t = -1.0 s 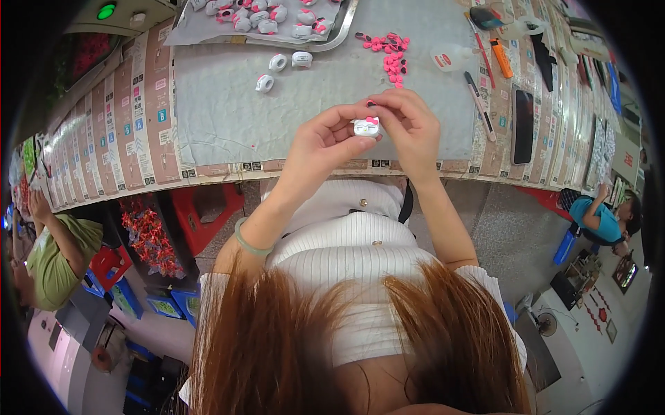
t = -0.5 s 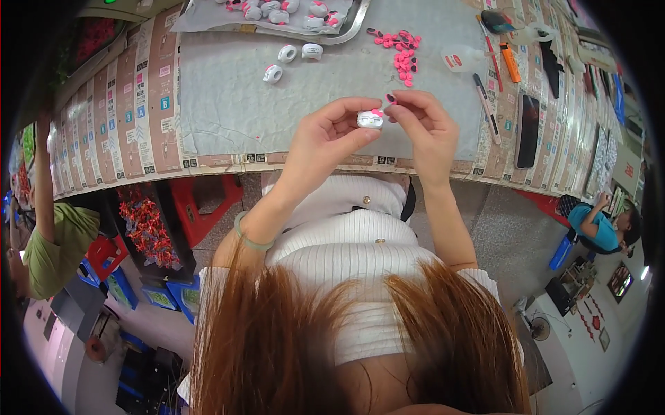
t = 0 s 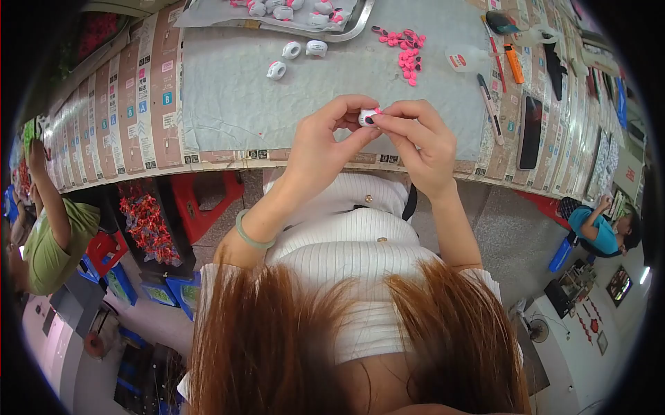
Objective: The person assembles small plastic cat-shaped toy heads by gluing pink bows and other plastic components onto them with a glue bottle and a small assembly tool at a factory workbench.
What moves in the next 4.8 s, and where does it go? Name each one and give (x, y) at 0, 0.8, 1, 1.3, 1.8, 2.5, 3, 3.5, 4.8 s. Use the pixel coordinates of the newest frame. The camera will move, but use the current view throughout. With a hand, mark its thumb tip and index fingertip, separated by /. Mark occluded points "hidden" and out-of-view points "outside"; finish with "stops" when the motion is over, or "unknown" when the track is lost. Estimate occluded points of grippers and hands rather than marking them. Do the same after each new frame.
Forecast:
white plastic cat head with pink bow: (368, 117) (372, 126) (370, 126) (371, 127) (379, 122) (297, 9) (302, 12) stops
small pink and black plastic ear piece: (370, 120) (379, 128) (378, 129) (380, 130) (387, 118) (302, 11) hidden hidden hidden
white plastic cat head with pink bow: (316, 49) (316, 49) (316, 49) (316, 49) (316, 49) (316, 49) (328, 63) (359, 95) (360, 100)
translucent plastic glue bottle: (464, 60) (464, 60) (464, 60) (464, 60) (464, 60) (464, 60) (474, 63) (457, 118) (452, 145)
left hand: (375, 131)/(372, 105) (374, 135)/(377, 112) (373, 136)/(375, 114) (374, 136)/(377, 116) (372, 130)/(376, 110) (304, 25)/(297, 12) (333, 66)/(332, 51) (366, 109)/(362, 79) (369, 116)/(359, 88)
right hand: (388, 128)/(381, 117) (388, 131)/(388, 119) (387, 133)/(388, 120) (388, 134)/(389, 120) (383, 137)/(392, 114) (452, 107)/(471, 92) (454, 63)/(472, 55) (448, 128)/(460, 100) (429, 152)/(464, 130)

